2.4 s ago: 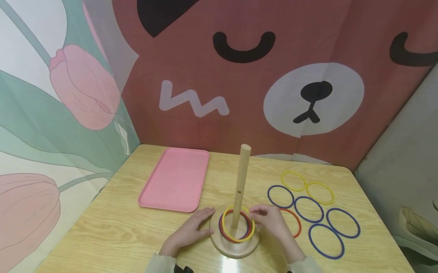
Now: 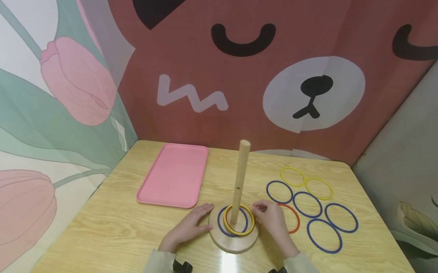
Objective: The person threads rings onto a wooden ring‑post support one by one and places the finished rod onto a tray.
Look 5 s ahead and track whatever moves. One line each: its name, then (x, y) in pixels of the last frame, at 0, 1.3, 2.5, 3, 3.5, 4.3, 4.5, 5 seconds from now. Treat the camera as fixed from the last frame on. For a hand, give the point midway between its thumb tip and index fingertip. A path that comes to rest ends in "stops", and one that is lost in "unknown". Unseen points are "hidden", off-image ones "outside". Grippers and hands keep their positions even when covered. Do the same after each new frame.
red plastic ring: (285, 218) (285, 218) (282, 220) (280, 220) (278, 217) (282, 182) (287, 169) (285, 145)
right hand: (255, 208) (294, 206) (294, 213) (291, 211) (291, 209) (298, 174) (304, 164) (302, 140)

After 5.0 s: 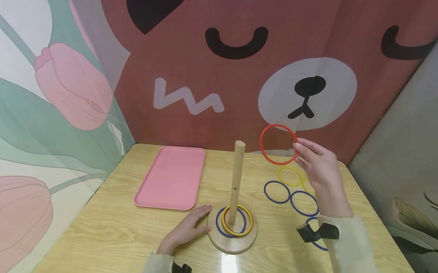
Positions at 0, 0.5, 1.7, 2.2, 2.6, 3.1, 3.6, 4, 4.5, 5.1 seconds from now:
red plastic ring: (279, 145) (261, 138) (257, 133) (244, 150) (240, 162) (240, 176) (240, 190) (239, 202) (238, 212) (237, 220)
right hand: (297, 140) (280, 133) (277, 129) (264, 144) (258, 158) (258, 170) (256, 184) (253, 194) (252, 204) (249, 211)

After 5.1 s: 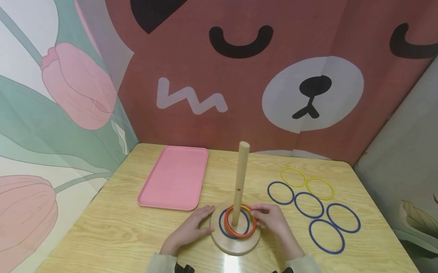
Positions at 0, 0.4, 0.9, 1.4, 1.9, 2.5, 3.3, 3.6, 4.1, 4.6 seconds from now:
right hand: (253, 212) (253, 214) (257, 212) (273, 209) (297, 209) (323, 215) (344, 234) (345, 241) (344, 244) (340, 241)

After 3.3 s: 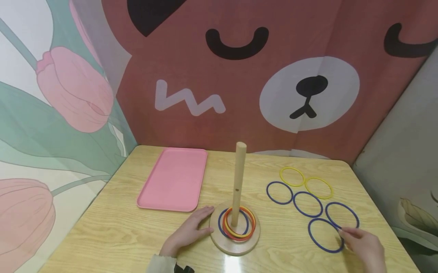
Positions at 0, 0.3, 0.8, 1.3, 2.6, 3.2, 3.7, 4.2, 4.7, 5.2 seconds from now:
blue plastic ring: (326, 235) (326, 236) (325, 237) (323, 240) (299, 209) (291, 180) (286, 159) (264, 151) (246, 159) (242, 180)
right hand: (343, 233) (344, 240) (344, 243) (339, 239) (312, 203) (309, 175) (304, 156) (285, 145) (266, 151) (259, 172)

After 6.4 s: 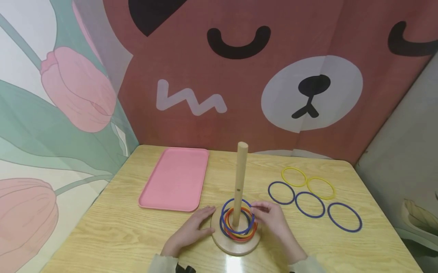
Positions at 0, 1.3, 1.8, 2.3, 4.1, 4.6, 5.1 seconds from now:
right hand: (253, 208) (258, 213) (273, 206) (295, 202) unknown

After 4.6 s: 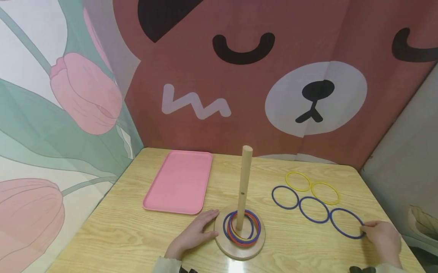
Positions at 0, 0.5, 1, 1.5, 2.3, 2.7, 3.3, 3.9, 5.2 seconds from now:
blue plastic ring: (348, 223) (348, 224) (347, 223) (347, 213) (328, 183) (308, 175) (277, 166) (254, 162) (250, 188)
right hand: (365, 232) (365, 231) (365, 228) (364, 214) (349, 184) (328, 173) (298, 158) (276, 154) (266, 183)

